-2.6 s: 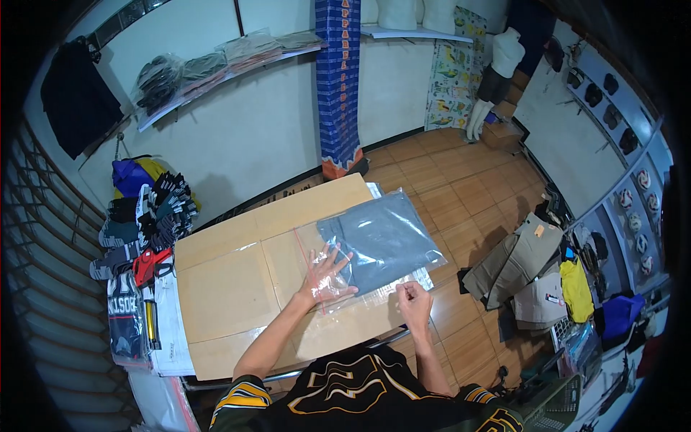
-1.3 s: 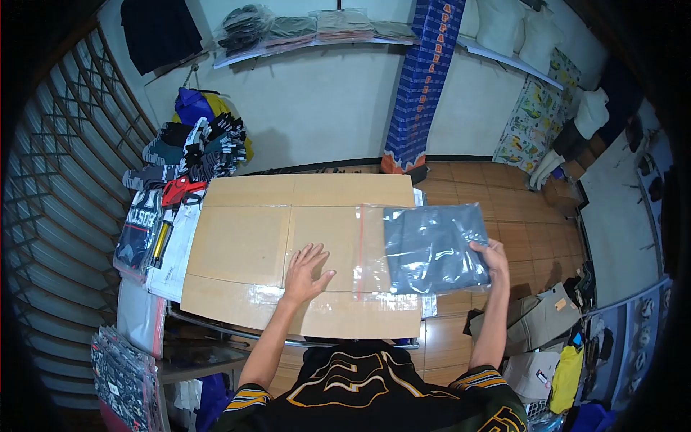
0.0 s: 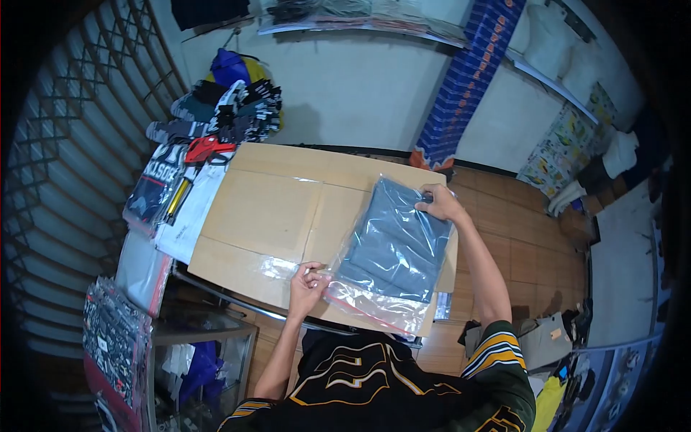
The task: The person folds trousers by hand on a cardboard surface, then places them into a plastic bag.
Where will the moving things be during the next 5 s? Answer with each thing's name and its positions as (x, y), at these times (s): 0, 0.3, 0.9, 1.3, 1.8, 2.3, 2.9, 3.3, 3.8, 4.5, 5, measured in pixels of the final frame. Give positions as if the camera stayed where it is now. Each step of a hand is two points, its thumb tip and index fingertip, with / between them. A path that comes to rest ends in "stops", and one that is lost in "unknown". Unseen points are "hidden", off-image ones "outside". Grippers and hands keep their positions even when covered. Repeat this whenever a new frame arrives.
left hand: (329, 278)/(321, 266) (334, 291)/(339, 286) (345, 279)/(348, 266) (314, 282)/(313, 264) (309, 277)/(308, 264) (309, 277)/(306, 267) (312, 280)/(310, 267) (315, 284)/(316, 271) (320, 286)/(324, 278) (321, 291)/(325, 284) (326, 290)/(331, 283)
right hand: (417, 212)/(418, 198) (417, 217)/(425, 199) (420, 320)/(423, 320) (402, 329)/(405, 327) (402, 332)/(407, 330) (403, 333)/(411, 333) (398, 331)/(410, 331) (395, 330)/(409, 330) (392, 327)/(409, 328) (386, 330)/(402, 326) (384, 323)/(397, 320)

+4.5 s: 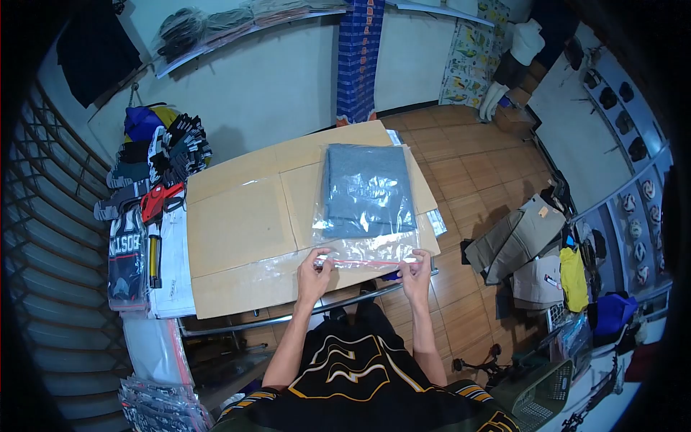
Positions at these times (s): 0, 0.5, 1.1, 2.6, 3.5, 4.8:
left hand: (328, 259)/(328, 252) (332, 255)/(332, 247) (337, 256)/(337, 248) (348, 255)/(347, 247) (343, 257)/(336, 248) (330, 226)/(313, 217)
right hand: (402, 262)/(413, 251) (397, 257)/(406, 248) (392, 257)/(401, 250) (383, 257)/(394, 257) (391, 259)/(407, 256) (423, 218)/(432, 211)

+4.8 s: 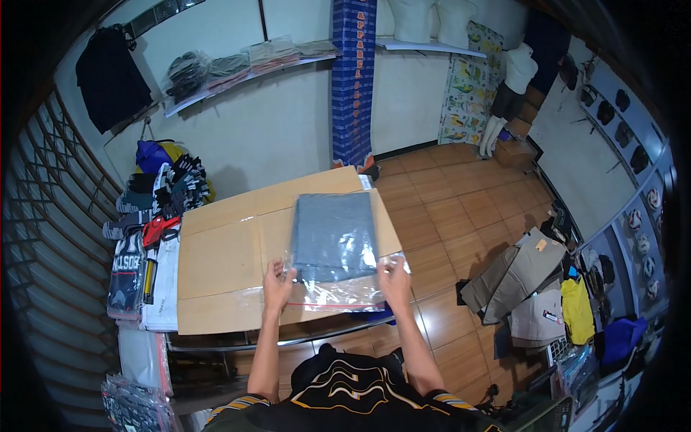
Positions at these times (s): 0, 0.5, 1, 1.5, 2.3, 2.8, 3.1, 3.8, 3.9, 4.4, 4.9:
gray trousers in clear zip bag: (335, 245) (383, 277) (470, 285) (493, 231) (456, 154) (425, 123) (396, 101) (346, 60) (341, 55) (316, 46) (311, 47)
left hand: (294, 270)/(280, 261) (350, 276)/(341, 279) (465, 266)/(462, 261) (488, 211)/(486, 207) (446, 148)/(439, 146) (414, 122)/(409, 120) (385, 100)/(381, 97) (333, 60)/(330, 58) (327, 56)/(324, 55) (302, 43)/(298, 43) (295, 51)/(294, 47)
right hand: (380, 265)/(392, 259) (424, 278)/(422, 262) (494, 290)/(491, 287) (514, 238)/(513, 238) (472, 148)/(472, 147) (437, 114)/(437, 114) (411, 94)/(410, 93) (362, 54)/(360, 53) (356, 48)/(354, 47) (329, 40)/(330, 40) (326, 44)/(325, 41)

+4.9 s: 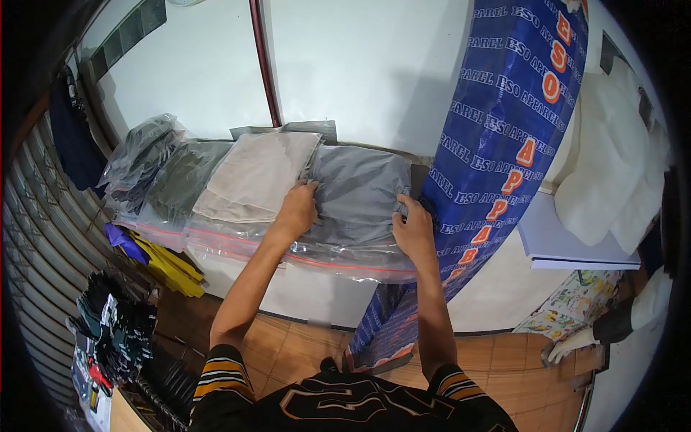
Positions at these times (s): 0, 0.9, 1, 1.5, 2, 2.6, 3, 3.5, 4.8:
gray trousers in clear zip bag: (355, 202) (354, 219) stops
left hand: (310, 201)/(315, 184) (308, 388)/(294, 379) (326, 421)/(312, 417) outside outside outside outside outside outside
right hand: (397, 213)/(401, 195) (373, 353)/(374, 349) (371, 373)/(370, 369) (366, 416)/(363, 415) outside outside outside outside unknown

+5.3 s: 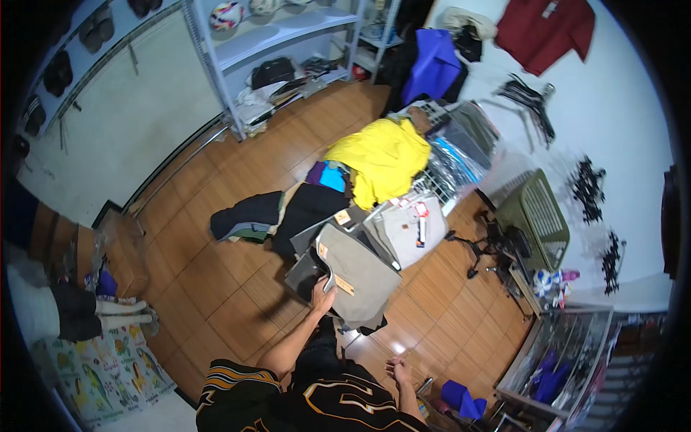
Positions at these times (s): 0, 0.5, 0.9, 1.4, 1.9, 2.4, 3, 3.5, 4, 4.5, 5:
khaki trousers with tags: (361, 281) (416, 302) (466, 382) outside outside outside outside outside outside outside outside
left hand: (334, 287)/(332, 278) (419, 345)/(427, 334) (499, 407)/(501, 403) outside unknown
right hand: (393, 358)/(390, 357) (406, 408)/(404, 406) outside outside outside outside outside outside stops

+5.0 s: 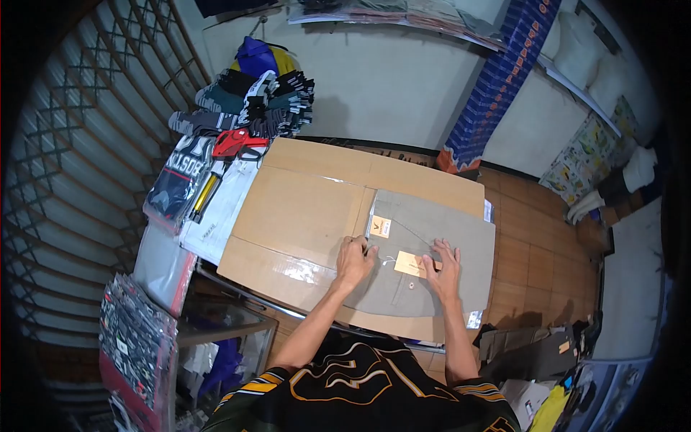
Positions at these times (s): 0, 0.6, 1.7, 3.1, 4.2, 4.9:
khaki trousers with tags: (437, 259) (423, 261) (343, 237) (340, 231) (333, 227) (339, 227)
left hand: (376, 250)/(365, 250) (353, 239)/(341, 244) (228, 210)/(222, 217) (216, 203)/(211, 205) (241, 213)/(233, 203) (229, 209)/(227, 201)
right hand: (425, 258)/(433, 250) (436, 267)/(441, 264) (378, 259)/(397, 247) unknown

